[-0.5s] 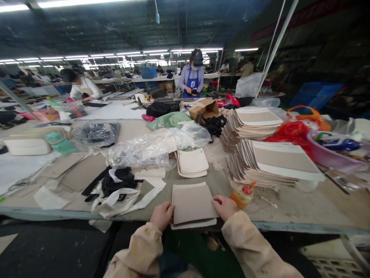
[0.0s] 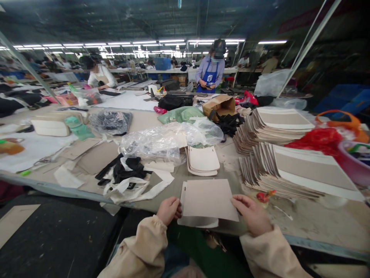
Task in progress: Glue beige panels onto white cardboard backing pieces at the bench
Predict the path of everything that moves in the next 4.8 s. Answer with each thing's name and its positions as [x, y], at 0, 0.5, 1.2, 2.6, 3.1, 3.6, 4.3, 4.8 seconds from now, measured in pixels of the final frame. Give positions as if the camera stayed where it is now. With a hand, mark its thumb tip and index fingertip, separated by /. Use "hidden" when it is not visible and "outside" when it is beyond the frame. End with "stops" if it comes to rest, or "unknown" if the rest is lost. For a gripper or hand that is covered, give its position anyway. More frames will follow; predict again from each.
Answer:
beige panel: [209, 199] [197, 199] [202, 199] hidden hidden [197, 197] [207, 203] [206, 204]
white cardboard backing: [198, 211] [198, 211] [207, 208] hidden hidden [206, 208] [209, 213] [209, 213]
left hand: [182, 200]/[181, 207] [178, 193]/[181, 199] [183, 200]/[183, 206] unknown
right hand: [233, 199]/[232, 200] [218, 199]/[218, 201] [222, 201]/[220, 201] unknown

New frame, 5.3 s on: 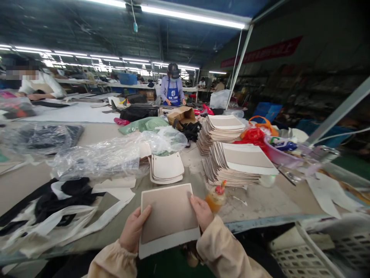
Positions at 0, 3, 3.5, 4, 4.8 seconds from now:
beige panel: [168, 213] [189, 198] [189, 198] [172, 213] [170, 216]
white cardboard backing: [169, 222] [189, 200] [189, 200] [173, 220] [171, 224]
amber glue bottle with red nozzle: [216, 199] [216, 199] [216, 199] [216, 197] [173, 212]
right hand: [190, 197]/[184, 203] [246, 214]/[249, 199] unknown

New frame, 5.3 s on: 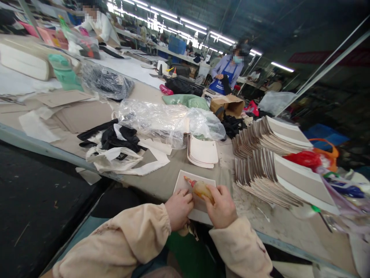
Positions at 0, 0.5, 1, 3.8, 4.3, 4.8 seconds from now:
beige panel: [195, 193] [195, 193] [191, 191] [206, 184] stops
white cardboard backing: [194, 199] [195, 198] [191, 197] [207, 186] stops
amber glue bottle with red nozzle: [202, 190] [233, 205] [197, 189] [257, 210] stops
right hand: [206, 195]/[206, 187] [238, 208]/[238, 200] [203, 195]/[203, 185] unknown

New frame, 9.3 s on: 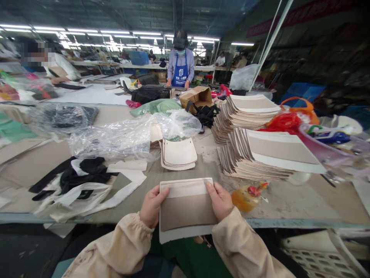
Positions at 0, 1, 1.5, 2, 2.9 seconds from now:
beige panel: [187, 208] [186, 212] [174, 243] outside outside
white cardboard backing: [187, 214] [186, 218] [174, 241] outside outside
thin white strip: [186, 189] [186, 193] [174, 229] outside [152, 243]
left hand: [170, 188]/[172, 186] [168, 189]/[172, 187] [141, 229]/[154, 225] outside [114, 240]/[132, 229]
right hand: [208, 184]/[212, 196] [209, 184]/[208, 194] [208, 215]/[201, 207] [148, 266]/[161, 268] [201, 220]/[203, 229]

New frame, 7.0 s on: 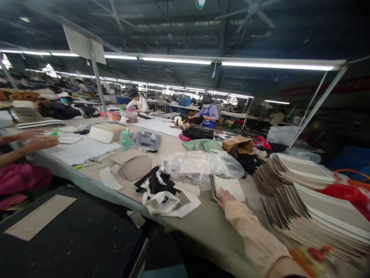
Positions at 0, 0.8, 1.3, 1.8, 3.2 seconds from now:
white cardboard backing: [230, 188] [245, 216] [269, 242] [269, 242] [232, 244]
beige panel: hidden hidden [227, 230] [244, 238] [229, 232]
right hand: [220, 202]/[219, 189] [232, 224]/[225, 219] [251, 253]/[232, 245] [272, 255]/[260, 252] [250, 238]/[247, 237]

